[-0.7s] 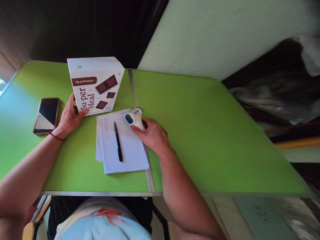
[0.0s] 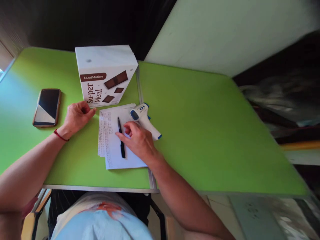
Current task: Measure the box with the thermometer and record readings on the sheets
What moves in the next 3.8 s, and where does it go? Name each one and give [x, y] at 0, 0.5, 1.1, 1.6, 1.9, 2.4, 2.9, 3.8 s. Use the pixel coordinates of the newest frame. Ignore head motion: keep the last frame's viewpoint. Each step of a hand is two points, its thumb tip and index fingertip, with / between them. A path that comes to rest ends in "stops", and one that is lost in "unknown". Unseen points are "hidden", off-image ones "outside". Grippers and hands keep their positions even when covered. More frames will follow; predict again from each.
black pen: [121, 138] [131, 136] [142, 143] [139, 144] [139, 144] [139, 144] [140, 144] [143, 143]
left hand: [94, 110]/[86, 116] [110, 143]/[110, 118] stops
right hand: [118, 132]/[122, 128] [125, 132]/[125, 119] [118, 138]/[121, 139] [116, 138]/[120, 142] [116, 138]/[120, 142] [116, 137]/[121, 141] [117, 137]/[121, 141] [119, 136]/[123, 140]

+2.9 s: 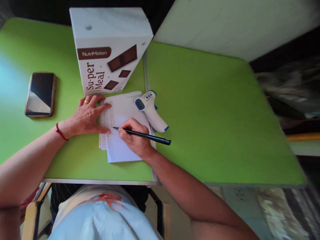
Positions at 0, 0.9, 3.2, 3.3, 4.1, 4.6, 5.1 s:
white NutriMotion Super Meal box: [110, 49] [110, 49] [107, 48] [106, 47] [117, 57] [115, 65] [118, 68]
white and blue infrared thermometer: [150, 110] [150, 110] [143, 105] [143, 104] [123, 109] [123, 110] [123, 113]
black pen: [142, 135] [145, 134] [124, 145] stops
left hand: [109, 133]/[110, 107] [108, 133]/[110, 107] [95, 94]/[82, 67] [95, 90]/[82, 69] [99, 92]/[94, 87] [101, 96]/[96, 86] [99, 96]/[95, 86]
right hand: [117, 128]/[122, 132] [120, 127]/[124, 131] [139, 115]/[146, 112] [137, 114]/[144, 111] [117, 114]/[115, 118] [118, 114]/[116, 119] [118, 116]/[114, 121]

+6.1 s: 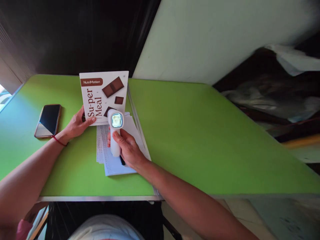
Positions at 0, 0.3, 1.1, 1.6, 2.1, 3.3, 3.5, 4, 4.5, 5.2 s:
white NutriMotion Super Meal box: [104, 97] [104, 97] [104, 97] [95, 91] stops
white and blue infrared thermometer: [115, 129] [116, 129] [116, 128] [135, 119] [137, 125] stops
black pen: [122, 160] [122, 160] [122, 160] [122, 160] [122, 160] [140, 146] [138, 147] [137, 148] [138, 147] [139, 147]
left hand: [98, 119]/[95, 112] [98, 119]/[95, 111] [97, 118]/[93, 107] [88, 114]/[79, 97] [88, 116]/[82, 105] [109, 166]/[107, 146] stops
right hand: [113, 131]/[111, 139] [112, 131]/[110, 137] [112, 131]/[111, 138] [132, 126]/[137, 122] [115, 138]/[120, 135] [118, 145]/[120, 145] stops

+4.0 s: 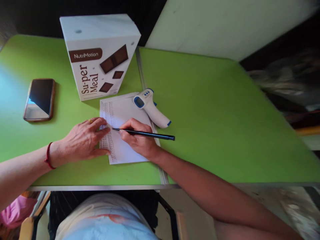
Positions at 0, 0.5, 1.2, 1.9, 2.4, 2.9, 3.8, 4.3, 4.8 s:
white NutriMotion Super Meal box: [99, 56] [99, 56] [99, 56] [99, 56] [99, 56] [99, 56] [99, 56] [97, 58] [107, 61]
white and blue infrared thermometer: [151, 107] [151, 107] [151, 107] [151, 107] [151, 107] [151, 107] [151, 107] [145, 102] [135, 115]
black pen: [143, 133] [145, 132] [146, 133] [146, 132] [148, 131] [148, 130] [132, 129] [134, 148] [134, 148]
left hand: [110, 151]/[108, 131] [110, 151]/[108, 131] [111, 151]/[108, 131] [106, 151]/[105, 130] [106, 151]/[105, 129] [106, 151]/[106, 129] [85, 110]/[77, 107] [89, 96]/[79, 77] [94, 91]/[94, 93]
right hand: [120, 131]/[121, 133] [120, 130]/[123, 133] [121, 130]/[124, 133] [121, 130]/[124, 133] [123, 128]/[126, 132] [123, 127]/[125, 132] [133, 116]/[120, 115] [141, 112]/[145, 110] [121, 123]/[121, 124]

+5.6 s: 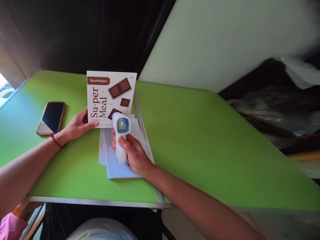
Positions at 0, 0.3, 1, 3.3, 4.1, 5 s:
white NutriMotion Super Meal box: [110, 98] [111, 99] [109, 100] [101, 90] stops
white and blue infrared thermometer: [121, 133] [122, 133] [132, 135] [145, 129] stops
black pen: [130, 163] [130, 163] [130, 163] [139, 142] [147, 154] [146, 154]
left hand: [101, 124]/[99, 115] [101, 124]/[99, 114] [100, 124]/[96, 114] [103, 145]/[104, 134] [105, 150]/[109, 145] [105, 151]/[110, 151]
right hand: [117, 137]/[116, 143] [118, 136]/[116, 143] [117, 141]/[123, 140] [126, 136]/[127, 128] [121, 149]/[125, 152] [120, 149]/[124, 152]

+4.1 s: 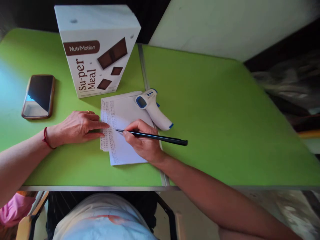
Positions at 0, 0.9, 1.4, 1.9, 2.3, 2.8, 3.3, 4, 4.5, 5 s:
left hand: [104, 134]/[108, 128] [104, 135]/[109, 135] [105, 135]/[109, 133] stops

